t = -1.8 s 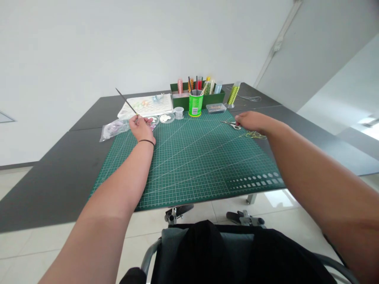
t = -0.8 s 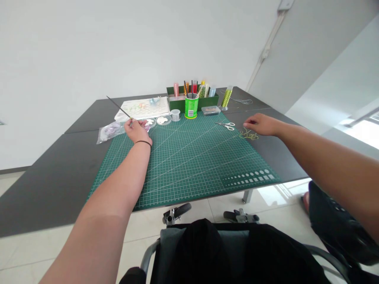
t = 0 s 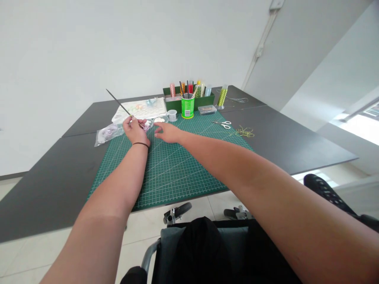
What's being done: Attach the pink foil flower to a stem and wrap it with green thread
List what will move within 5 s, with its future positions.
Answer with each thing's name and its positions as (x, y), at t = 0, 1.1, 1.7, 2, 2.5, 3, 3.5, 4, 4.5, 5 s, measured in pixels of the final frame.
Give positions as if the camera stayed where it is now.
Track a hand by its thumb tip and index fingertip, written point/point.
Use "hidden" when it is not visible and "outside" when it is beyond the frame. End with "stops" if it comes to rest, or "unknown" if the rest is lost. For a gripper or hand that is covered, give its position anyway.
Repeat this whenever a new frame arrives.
pink foil flower on dark stem: (131, 117) (142, 113) (164, 119) (165, 120) (152, 116) (130, 116) (123, 119) (127, 117) (137, 114) (140, 114)
loose green thread: (243, 132) (241, 132) (241, 128) (241, 129) (241, 129) (236, 131) (245, 129) (253, 115) (258, 124) (257, 124)
left hand: (132, 117)/(131, 117) (143, 113)/(141, 115) (165, 123)/(163, 124) (166, 125)/(163, 125) (153, 116)/(152, 119) (131, 117)/(131, 117) (124, 120)/(123, 120) (128, 116)/(128, 118) (137, 113)/(137, 115) (141, 113)/(141, 115)
right hand: (156, 135)/(152, 127) (219, 113)/(217, 115) (170, 126)/(171, 130) (171, 125)/(171, 129) (181, 128)/(182, 132) (215, 121)/(215, 125) (246, 112)/(244, 116) (253, 115)/(246, 109) (175, 122)/(169, 116) (167, 122)/(167, 127)

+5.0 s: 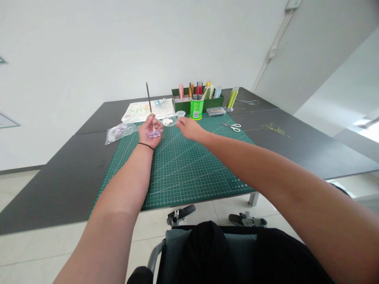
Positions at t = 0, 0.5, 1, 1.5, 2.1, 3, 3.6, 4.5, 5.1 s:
pink foil flower on dark stem: (152, 114) (171, 120) (175, 122) (193, 124) (198, 124) stops
loose green thread: (272, 129) (275, 129) (256, 137) (269, 125) (269, 124) (268, 125) stops
left hand: (153, 114)/(153, 116) (171, 124)/(169, 124) (176, 125)/(173, 125) (193, 129)/(190, 130) (199, 128)/(198, 127) (198, 130)/(196, 128) (197, 130)/(195, 130) (196, 130)/(194, 131) (199, 128)/(198, 130)
right hand: (177, 123)/(177, 128) (218, 115)/(216, 118) (245, 126)/(247, 120) (193, 130)/(191, 125) (197, 129)/(195, 128) (197, 128)/(200, 131) (199, 127)/(200, 130) stops

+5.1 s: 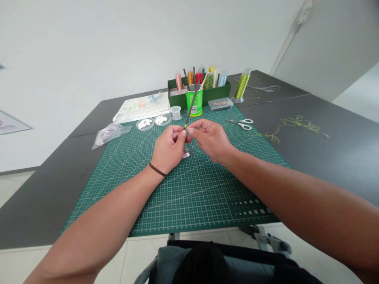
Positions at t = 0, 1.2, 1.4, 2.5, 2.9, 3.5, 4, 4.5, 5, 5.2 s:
left hand: (186, 132)/(185, 133) (193, 135)/(191, 136) (190, 134)/(189, 136) stops

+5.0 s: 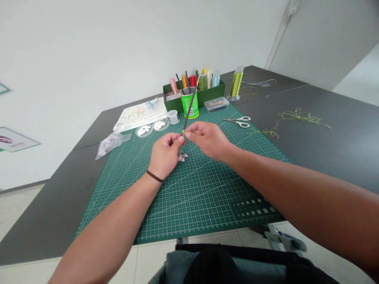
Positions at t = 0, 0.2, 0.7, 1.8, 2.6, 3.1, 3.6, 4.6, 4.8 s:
left hand: (183, 138)/(185, 142) (185, 137)/(186, 142) (187, 137)/(188, 139) (192, 141)/(184, 138) (184, 140)/(187, 144) stops

